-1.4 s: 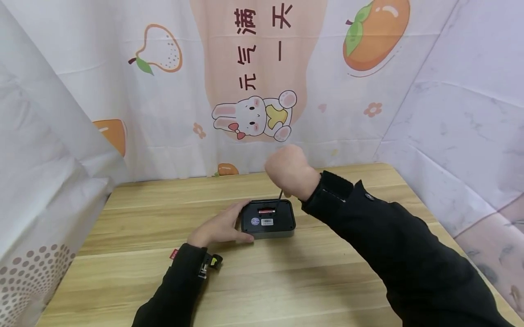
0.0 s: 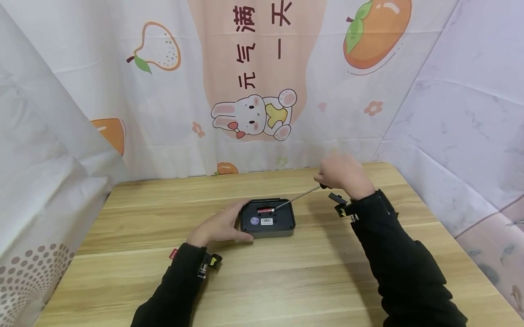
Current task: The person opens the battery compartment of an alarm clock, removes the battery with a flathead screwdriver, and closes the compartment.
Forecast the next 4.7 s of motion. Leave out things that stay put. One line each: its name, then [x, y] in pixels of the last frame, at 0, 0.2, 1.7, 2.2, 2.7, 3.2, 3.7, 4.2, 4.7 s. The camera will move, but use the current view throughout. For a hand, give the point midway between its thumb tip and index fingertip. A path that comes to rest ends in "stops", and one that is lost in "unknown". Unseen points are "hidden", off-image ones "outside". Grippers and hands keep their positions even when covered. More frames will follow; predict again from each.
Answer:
flathead screwdriver with black and yellow handle: [317, 188] [320, 193] [316, 197] [313, 201] [318, 198] [321, 195] [318, 193] [313, 190] [319, 192]
right hand: [332, 179] [338, 185] [333, 196] [329, 198] [336, 196] [343, 189] [340, 182] [333, 177] [340, 182]

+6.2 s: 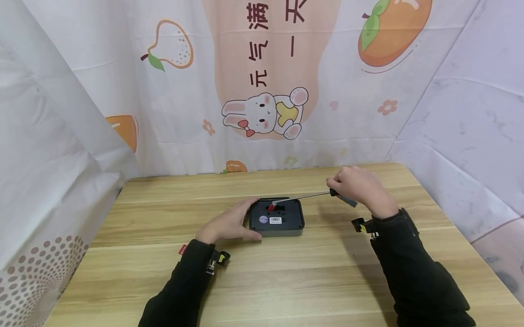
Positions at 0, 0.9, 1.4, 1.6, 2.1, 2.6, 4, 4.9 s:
flathead screwdriver with black and yellow handle: [325, 193] [328, 199] [332, 201] [332, 200] [334, 203] [335, 204] [333, 198] [327, 207]
right hand: [346, 189] [346, 197] [348, 200] [348, 200] [351, 202] [351, 203] [340, 208] [333, 216]

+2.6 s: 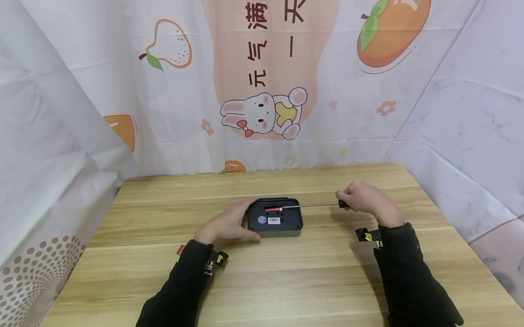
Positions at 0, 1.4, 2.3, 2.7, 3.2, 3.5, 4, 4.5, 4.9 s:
right hand: [350, 204] [339, 208] [332, 216] [331, 215] [341, 199] [336, 194] [314, 187] [298, 202] [296, 207]

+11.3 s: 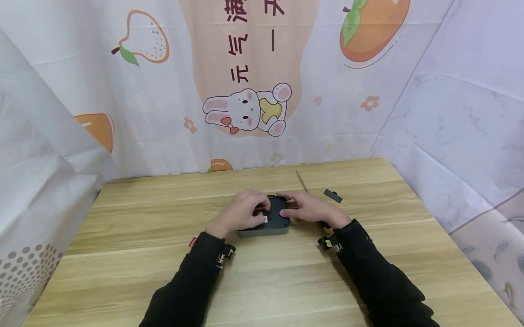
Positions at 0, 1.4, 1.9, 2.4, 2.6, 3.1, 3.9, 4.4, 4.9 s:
small red battery: hidden hidden hidden hidden hidden hidden [228, 209] [216, 222] [213, 227]
left hand: [270, 213] [273, 218] [275, 218] [276, 219] [277, 217] [268, 208] [242, 205] [226, 213] [221, 217]

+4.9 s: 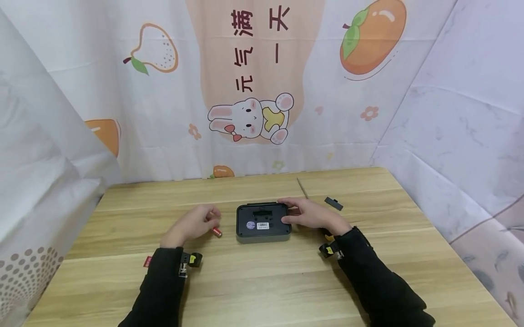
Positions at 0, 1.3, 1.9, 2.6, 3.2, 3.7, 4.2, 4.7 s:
left hand: [223, 222] [220, 222] [225, 205] [260, 211] [265, 225] stops
right hand: [284, 211] [284, 211] [285, 211] [285, 211] [285, 212] [284, 211] [285, 211] [310, 191]

